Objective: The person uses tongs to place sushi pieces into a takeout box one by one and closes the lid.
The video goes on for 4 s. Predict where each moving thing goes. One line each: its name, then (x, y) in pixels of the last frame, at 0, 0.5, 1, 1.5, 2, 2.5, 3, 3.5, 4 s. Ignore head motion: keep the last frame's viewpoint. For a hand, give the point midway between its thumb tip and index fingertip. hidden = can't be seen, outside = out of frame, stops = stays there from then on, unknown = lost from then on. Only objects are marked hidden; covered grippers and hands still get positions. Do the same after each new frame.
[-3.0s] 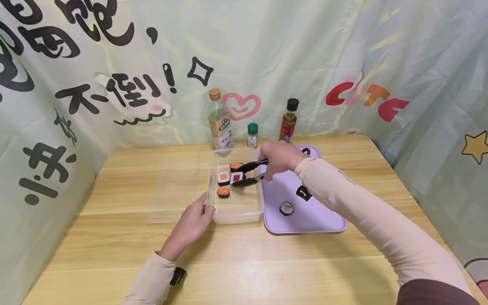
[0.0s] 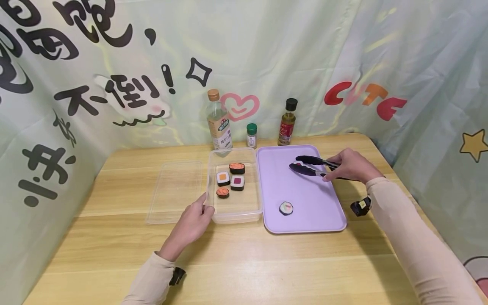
black and steel tongs: (329, 169) (330, 170) (328, 166) (323, 163) (313, 162) (296, 168) (279, 173) (270, 178) (265, 182)
small sushi with red center: (298, 165) (298, 164) (295, 160) (289, 159) (274, 159) (257, 168) (244, 178) (239, 186) (237, 194)
right hand: (329, 171) (330, 171) (329, 168) (323, 166) (311, 165) (294, 170) (279, 176) (271, 182) (266, 188)

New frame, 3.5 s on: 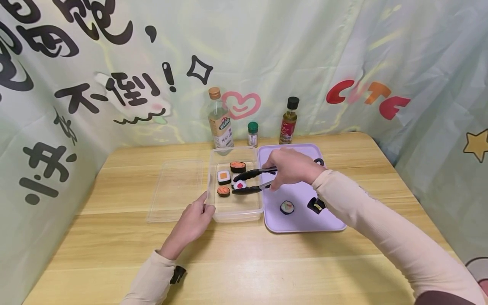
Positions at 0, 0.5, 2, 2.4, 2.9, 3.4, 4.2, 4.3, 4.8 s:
black and steel tongs: (271, 177) (266, 181) (280, 176) (306, 176) (324, 197) (327, 209) (328, 211) (328, 211) (328, 205)
small sushi with red center: (239, 186) (237, 193) (242, 198) stops
right hand: (272, 181) (267, 187) (281, 179) (304, 179) (324, 199) (327, 211) (329, 214) (329, 214) (329, 209)

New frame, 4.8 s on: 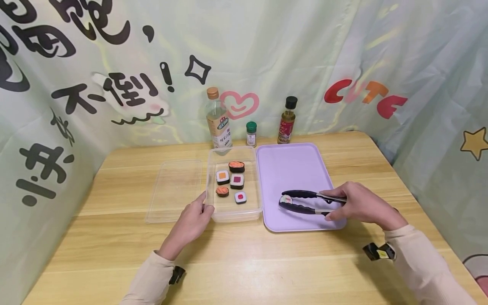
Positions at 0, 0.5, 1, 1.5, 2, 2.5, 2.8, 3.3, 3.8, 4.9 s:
black and steel tongs: (326, 204) (328, 194) (322, 176) (300, 165) (271, 170) (256, 180) (254, 184) (252, 186) (254, 184) (302, 172)
round sushi with pink and green center: (285, 201) (285, 190) (279, 174) (258, 167) (236, 178) (225, 196) (224, 202) (225, 205) stops
right hand: (327, 208) (329, 197) (324, 180) (300, 169) (272, 172) (257, 185) (254, 189) (253, 193) (254, 190) (302, 174)

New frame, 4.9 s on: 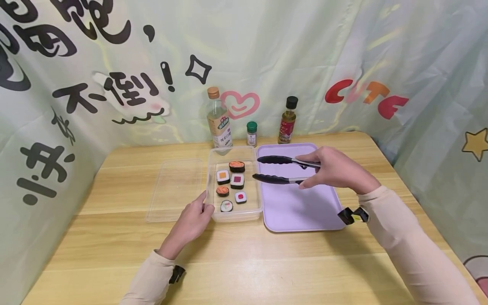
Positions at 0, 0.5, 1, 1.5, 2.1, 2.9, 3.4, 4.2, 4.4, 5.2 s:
black and steel tongs: (302, 172) (330, 173) (346, 173) (353, 176) (353, 181) stops
right hand: (303, 174) (329, 174) (346, 172) (357, 171) (357, 176) (363, 174) (364, 168) (286, 191) (262, 203) (198, 242)

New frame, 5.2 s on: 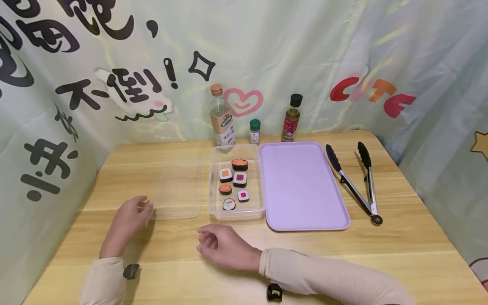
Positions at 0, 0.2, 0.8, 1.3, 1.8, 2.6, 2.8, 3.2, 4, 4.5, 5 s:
clear plastic lid: (178, 188) (178, 188) (181, 187) (176, 189) (173, 183) (192, 169) (203, 167) (224, 161) (231, 145) (236, 141) (240, 155)
left hand: (152, 201) (151, 203) (154, 208) (149, 212) (143, 209) (167, 193) (176, 191) (197, 186) (207, 155) (207, 150) (210, 155)
right hand: (201, 241) (200, 228) (200, 218) (195, 220) (193, 219) (223, 181) (235, 170) (257, 154) (266, 142) (271, 141) (275, 147)

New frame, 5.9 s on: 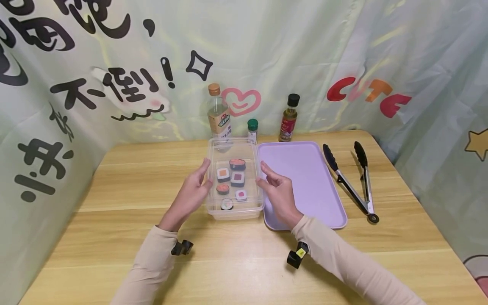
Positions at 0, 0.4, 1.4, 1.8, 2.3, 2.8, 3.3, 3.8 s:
left hand: (215, 168) (216, 172) (229, 174) (229, 175) (226, 153) stops
right hand: (263, 170) (263, 176) (240, 176) (239, 175) (241, 154) (240, 152) unknown

